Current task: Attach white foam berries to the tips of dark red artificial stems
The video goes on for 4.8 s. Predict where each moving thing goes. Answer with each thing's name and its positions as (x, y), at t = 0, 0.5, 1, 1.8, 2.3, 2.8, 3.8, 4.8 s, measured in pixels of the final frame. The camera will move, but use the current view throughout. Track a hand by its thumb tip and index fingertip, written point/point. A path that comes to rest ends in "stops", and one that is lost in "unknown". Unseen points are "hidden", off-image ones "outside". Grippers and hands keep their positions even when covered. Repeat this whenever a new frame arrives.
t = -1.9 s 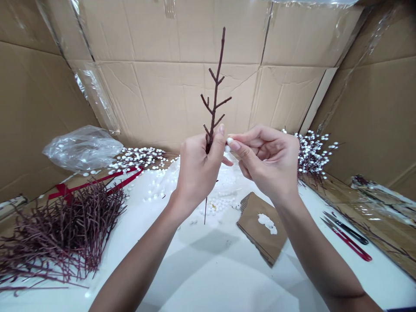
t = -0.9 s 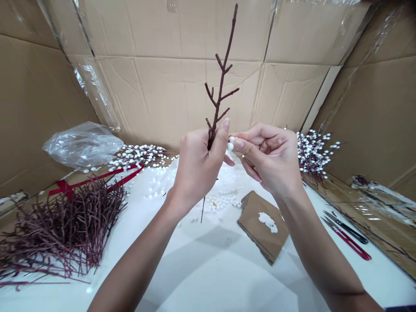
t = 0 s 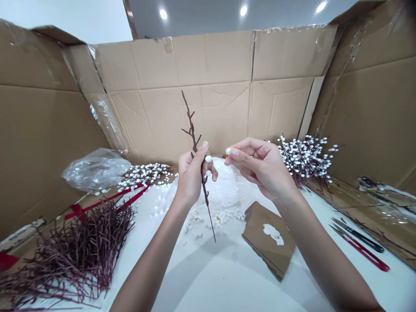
dark red branched stem: (200, 165) (175, 162) (177, 163) (201, 172) (209, 173) (217, 179) (249, 104) (268, 117)
white foam berry: (208, 159) (166, 149) (166, 152) (192, 156) (201, 161) (208, 175) (232, 122) (250, 145)
left hand: (214, 141)/(204, 171) (161, 126)/(172, 163) (157, 131)/(174, 164) (201, 136)/(199, 167) (208, 141)/(211, 169) unknown
right hand: (229, 153)/(230, 156) (212, 249)/(210, 249) (222, 244)/(217, 240) (236, 241)/(227, 230) (238, 217)/(240, 204) (225, 184)/(212, 199) (245, 124)/(246, 137) (262, 146)/(268, 160)

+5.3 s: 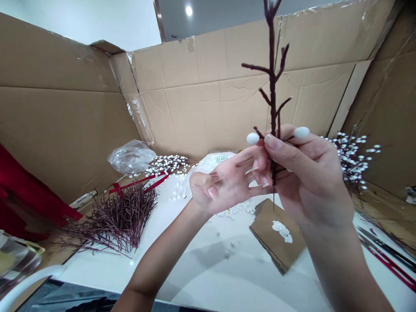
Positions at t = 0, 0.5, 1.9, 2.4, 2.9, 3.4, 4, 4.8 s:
dark red branched stem: (273, 108) (298, 129) (254, 116) (255, 116) (257, 121) stops
white foam berry: (253, 139) (277, 127) (241, 138) (243, 140) stops
white foam berry: hidden hidden (233, 127) (238, 130) (242, 130) stops
left hand: (224, 195)/(250, 174) (232, 197)/(231, 195) (228, 124)/(230, 127) (233, 125)/(237, 129) (241, 125)/(237, 130) (240, 125)/(239, 127) (239, 128)/(239, 127) (245, 128)/(238, 127)
right hand: (265, 139)/(267, 152) (284, 130)/(286, 144) (251, 137)/(255, 152) (250, 137)/(256, 153) (250, 137)/(255, 152) (248, 136)/(261, 154) (247, 136)/(256, 150) (249, 137)/(251, 147)

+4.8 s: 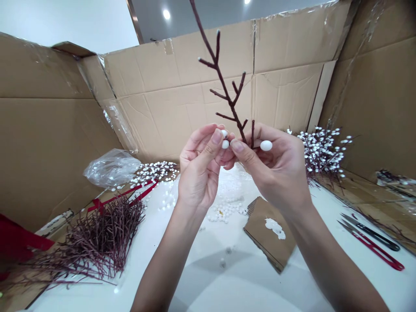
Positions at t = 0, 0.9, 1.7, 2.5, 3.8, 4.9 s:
dark red branched stem: (238, 121) (241, 121) (239, 125) (236, 127) (240, 124) (231, 127)
white foam berry: (226, 144) (230, 145) (230, 146) (228, 148) (231, 149) (216, 142)
white foam berry: (224, 133) (229, 136) (231, 137) (230, 139) (231, 140) (217, 135)
left hand: (225, 131)/(217, 131) (235, 142)/(222, 133) (238, 141)/(224, 133) (234, 139)/(222, 132) (234, 143)/(224, 133) (219, 130)/(221, 132)
right hand: (228, 141)/(232, 152) (230, 147)/(242, 154) (232, 145)/(243, 158) (227, 145)/(236, 159) (224, 141)/(243, 160) (221, 141)/(223, 152)

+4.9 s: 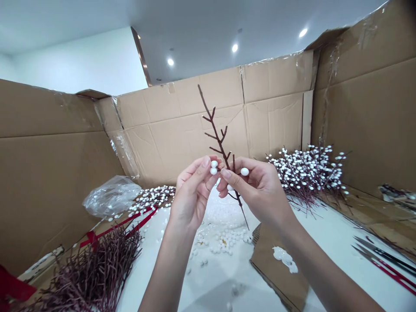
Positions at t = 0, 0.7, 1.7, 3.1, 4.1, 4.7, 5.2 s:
dark red branched stem: (225, 157) (223, 161) (226, 159) (228, 156) (228, 156) (216, 163) (217, 165)
white foam berry: (213, 171) (214, 175) (217, 177) (223, 176) (219, 172) hidden hidden
white foam berry: (214, 164) (215, 167) (217, 168) (223, 168) (219, 165) (212, 170) (201, 166)
left hand: (215, 160)/(217, 160) (215, 166)/(215, 168) (218, 166)/(218, 166) (227, 167)/(221, 166) (218, 163)/(219, 163) (219, 173)/(220, 174) (213, 165)/(214, 172)
right hand: (217, 170)/(220, 179) (221, 176)/(223, 186) (223, 175)/(223, 182) (231, 174)/(232, 183) (222, 166)/(227, 176) (216, 175)/(220, 184) (212, 177)/(227, 186)

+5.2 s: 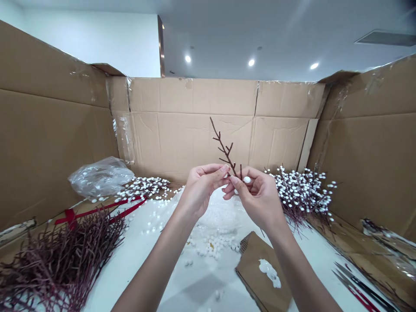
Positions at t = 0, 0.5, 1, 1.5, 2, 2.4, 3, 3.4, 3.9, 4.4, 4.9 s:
dark red branched stem: (232, 166) (241, 167) (271, 154) (293, 145) (295, 147) outside outside outside outside outside outside
white foam berry: hidden (229, 175) (255, 170) (274, 157) (276, 152) (415, 158) (402, 241) (395, 284) outside outside outside
white foam berry: (219, 164) (209, 158) (201, 162) hidden hidden hidden hidden hidden hidden hidden hidden
small cardboard glue scraper: hidden (295, 262) (295, 262) (295, 262) (295, 262) (295, 262) (295, 262) (295, 262) (294, 246) (339, 248) (382, 271)
left hand: (229, 166)/(227, 172) (212, 159)/(217, 152) (197, 161)/(197, 163) (176, 181)/(171, 181) unknown
right hand: (226, 176)/(238, 188) (235, 177)/(241, 188) (261, 174)/(262, 179) (281, 162)/(282, 168) (287, 153)/(290, 164) outside outside outside outside outside outside

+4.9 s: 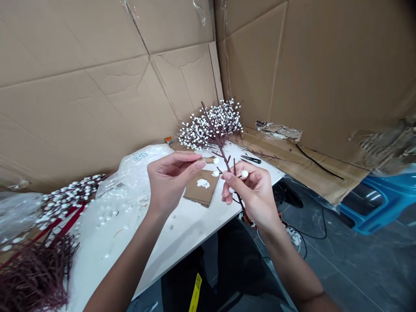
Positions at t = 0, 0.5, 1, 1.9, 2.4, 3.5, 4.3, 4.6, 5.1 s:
dark red branched stem: (228, 167) (232, 168) (231, 168) (253, 165) (253, 165) (171, 199) (61, 134) (75, 120) (103, 116)
white foam berry: (216, 173) (219, 175) (218, 175) (242, 171) (242, 173) hidden (63, 156) (64, 134) (93, 128)
small cardboard glue scraper: (211, 160) (214, 160) (212, 160) (214, 172) (215, 172) hidden (202, 183) stops
left hand: (204, 163)/(200, 158) (206, 165)/(204, 161) (206, 164)/(203, 162) (216, 168)/(213, 170) (218, 170)/(217, 172) (157, 204)/(161, 200) (147, 232)/(155, 230) (155, 233)/(164, 227) (122, 224)/(126, 236)
right hand: (223, 174)/(239, 186) (226, 175)/(241, 188) (225, 176)/(241, 188) (248, 173)/(259, 184) (249, 174)/(260, 186) (184, 202)/(168, 207) (62, 152)/(98, 160) (80, 126)/(89, 142) (106, 125)/(113, 139)

